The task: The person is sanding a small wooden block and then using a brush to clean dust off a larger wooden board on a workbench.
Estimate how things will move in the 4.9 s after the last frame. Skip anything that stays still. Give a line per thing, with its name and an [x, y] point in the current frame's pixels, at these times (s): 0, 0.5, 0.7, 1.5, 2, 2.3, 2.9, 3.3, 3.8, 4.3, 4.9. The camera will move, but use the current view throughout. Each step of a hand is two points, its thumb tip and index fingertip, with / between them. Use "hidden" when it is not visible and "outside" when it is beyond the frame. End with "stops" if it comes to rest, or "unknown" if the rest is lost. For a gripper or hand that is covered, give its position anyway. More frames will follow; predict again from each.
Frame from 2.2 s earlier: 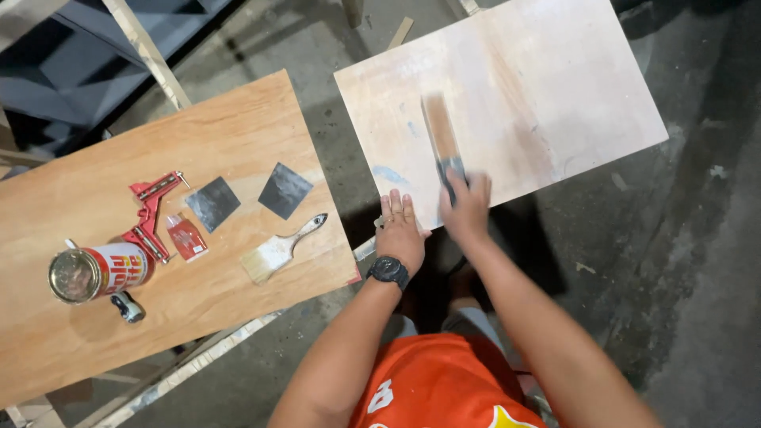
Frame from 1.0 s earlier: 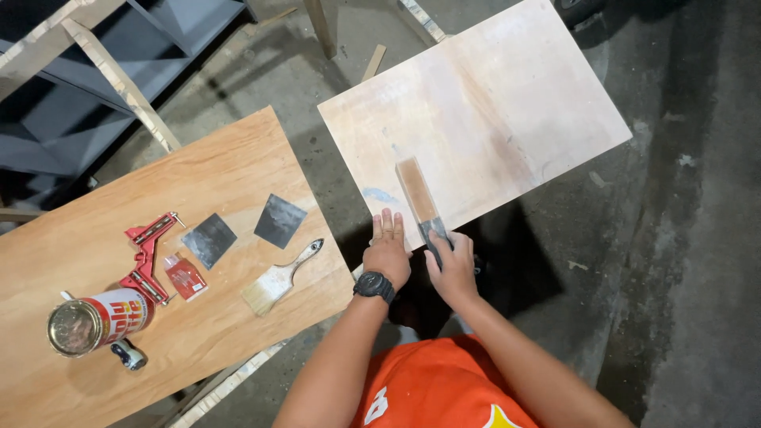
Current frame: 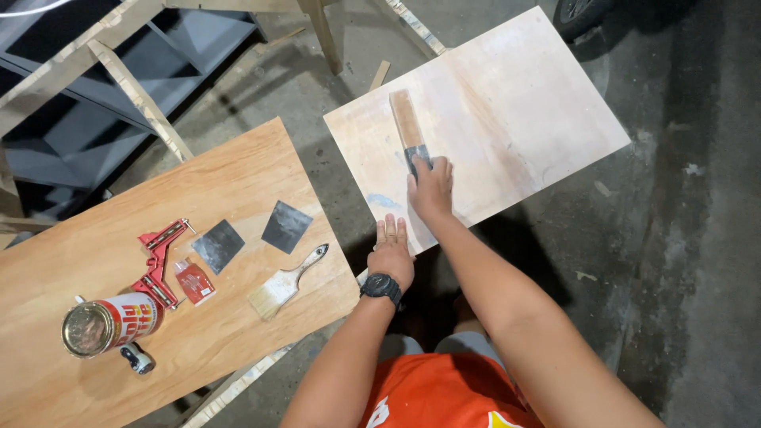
wooden sanding block wrapped with dark sandpaper: [410, 134] [416, 180] [418, 127] [428, 146] [427, 119] [428, 206] [407, 185] [395, 136] [423, 201] [418, 162] [417, 111]
left hand: [413, 257]/[400, 221] [415, 257]/[402, 221] [413, 258]/[400, 222] [414, 259]/[401, 222] [413, 259]/[401, 223] [415, 259]/[404, 224] [411, 284]/[409, 258] [412, 288]/[410, 262] [413, 287]/[410, 261] [413, 288]/[409, 262] [424, 289]/[416, 275]
right hand: [411, 177]/[414, 162] [423, 216]/[423, 201] [420, 172]/[422, 156] [430, 188]/[433, 171] [427, 160]/[430, 146] [438, 248]/[438, 233] [422, 226]/[419, 211] [407, 177]/[407, 162] [438, 241]/[435, 225] [430, 202]/[428, 186] [426, 158]/[426, 141]

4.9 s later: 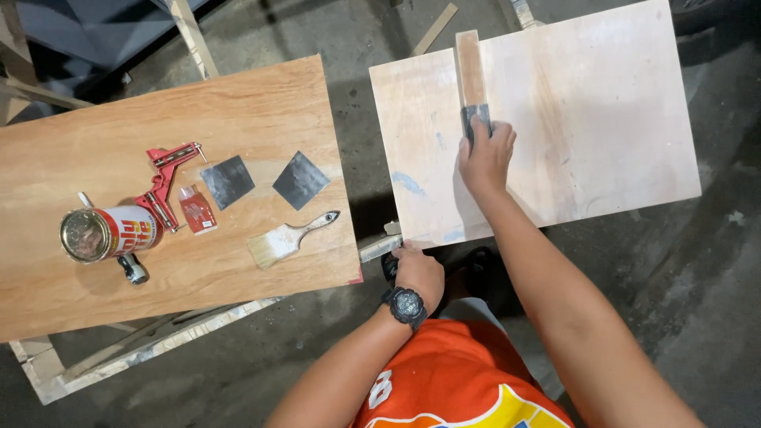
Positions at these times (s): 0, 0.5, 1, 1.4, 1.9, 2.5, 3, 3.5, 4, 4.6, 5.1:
wooden sanding block wrapped with dark sandpaper: [473, 88] [486, 115] [471, 171] [509, 117] [528, 116] [491, 161] [471, 180] [490, 93] [469, 116] [449, 188] [455, 219]
left hand: [422, 280]/[418, 263] [491, 245]/[534, 293] outside outside outside [578, 331]/[597, 362] [445, 264]/[454, 253] [426, 277]/[422, 227] [428, 277]/[422, 228] [425, 155]/[407, 150] [454, 209]/[418, 165]
right hand: [466, 144]/[472, 126] [479, 165]/[486, 148] [482, 216]/[484, 197] [495, 164]/[504, 142] [523, 168]/[529, 145] [500, 203]/[501, 187] [474, 225]/[477, 207] [481, 152]/[488, 133] [471, 168]/[476, 152] [471, 222]/[471, 215] [468, 242]/[468, 227]

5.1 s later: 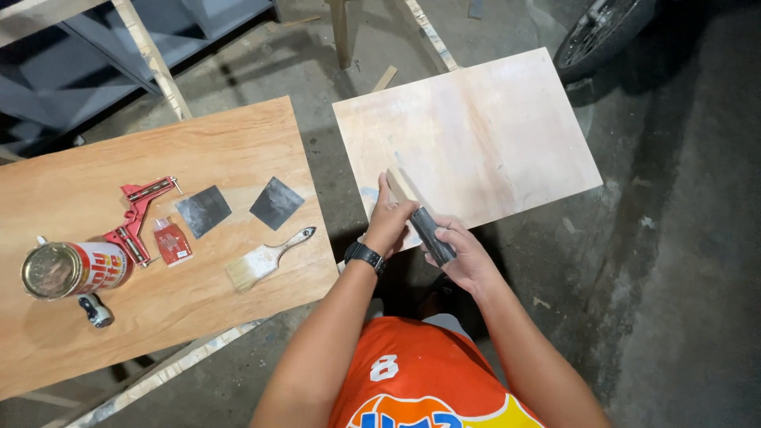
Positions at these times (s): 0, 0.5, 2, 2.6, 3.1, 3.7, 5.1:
wooden sanding block wrapped with dark sandpaper: [420, 216] [404, 226] [413, 185] [400, 153] [405, 202] [376, 136] [352, 110]
left hand: [418, 206]/[383, 177] [397, 202]/[373, 190] [422, 200]/[407, 199] [413, 254]/[378, 225] [407, 251]/[365, 221] stops
right hand: [433, 232]/[431, 223] [415, 239]/[411, 228] [435, 206]/[423, 190] [418, 170]/[410, 159] [419, 222]/[410, 208] [389, 160]/[383, 147] [367, 141]/[362, 126]

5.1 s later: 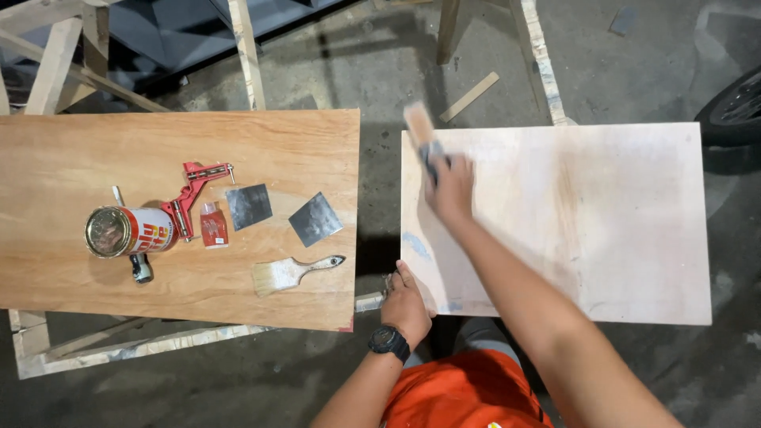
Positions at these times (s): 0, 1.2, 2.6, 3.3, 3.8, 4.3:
wooden sanding block wrapped with dark sandpaper: [426, 143] [433, 162] [421, 171] [405, 155] [416, 241] [401, 185]
left hand: [434, 312]/[397, 262] [436, 313]/[398, 264] [462, 302]/[394, 266] [464, 302]/[395, 267] [457, 303]/[396, 267] [465, 302]/[396, 267]
right hand: [431, 180]/[432, 163] [442, 194]/[440, 180] [440, 197]/[436, 186] [425, 182]/[422, 171] [434, 256]/[429, 245] [421, 211]/[420, 202]

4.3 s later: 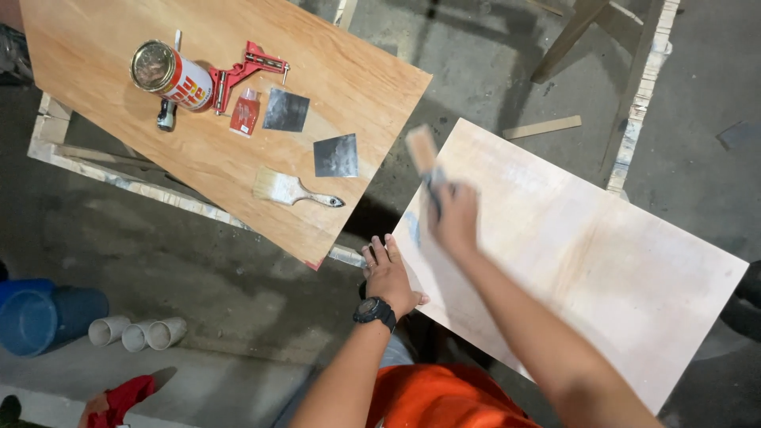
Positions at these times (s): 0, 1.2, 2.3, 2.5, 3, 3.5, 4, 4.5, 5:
wooden sanding block wrapped with dark sandpaper: [429, 168] [489, 111] [446, 212] [502, 128] [451, 206] [442, 240] [504, 150] [513, 142] [456, 237]
left hand: [427, 301]/[384, 238] [427, 302]/[384, 238] [445, 317]/[405, 254] [444, 318]/[404, 254] [444, 318]/[404, 253] [441, 314]/[405, 252] [445, 320]/[403, 253] [450, 321]/[405, 255] [445, 317]/[405, 253]
right hand: [435, 201]/[438, 192] [476, 151]/[483, 139] [454, 241]/[454, 224] [492, 164]/[499, 151] [464, 226]/[467, 213] [450, 267]/[452, 253] [490, 187]/[501, 178] [507, 183]/[515, 169] [468, 268]/[471, 256]

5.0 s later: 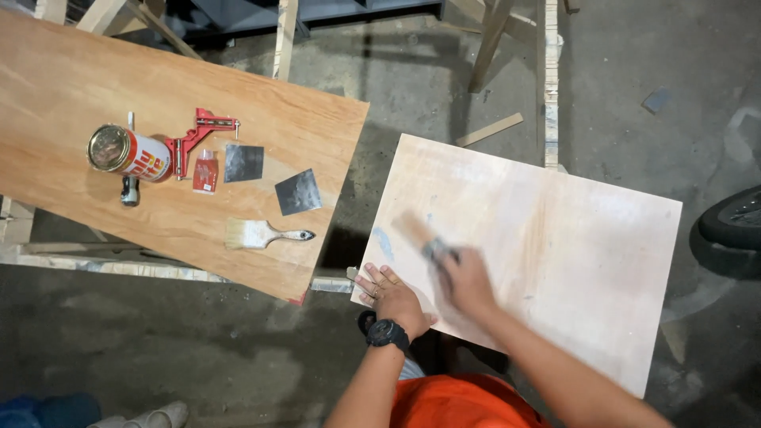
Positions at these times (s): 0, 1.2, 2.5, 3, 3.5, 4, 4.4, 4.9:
wooden sanding block wrapped with dark sandpaper: [427, 241] [442, 229] [427, 176] [447, 126] [402, 171] [378, 220] [407, 113] [406, 135]
right hand: [445, 268]/[444, 256] [451, 255]/[451, 237] [430, 203]/[430, 189] [442, 158]/[447, 148] [413, 184]/[424, 197] [395, 238]/[392, 230] [408, 144]/[411, 133] [412, 167]/[411, 158]

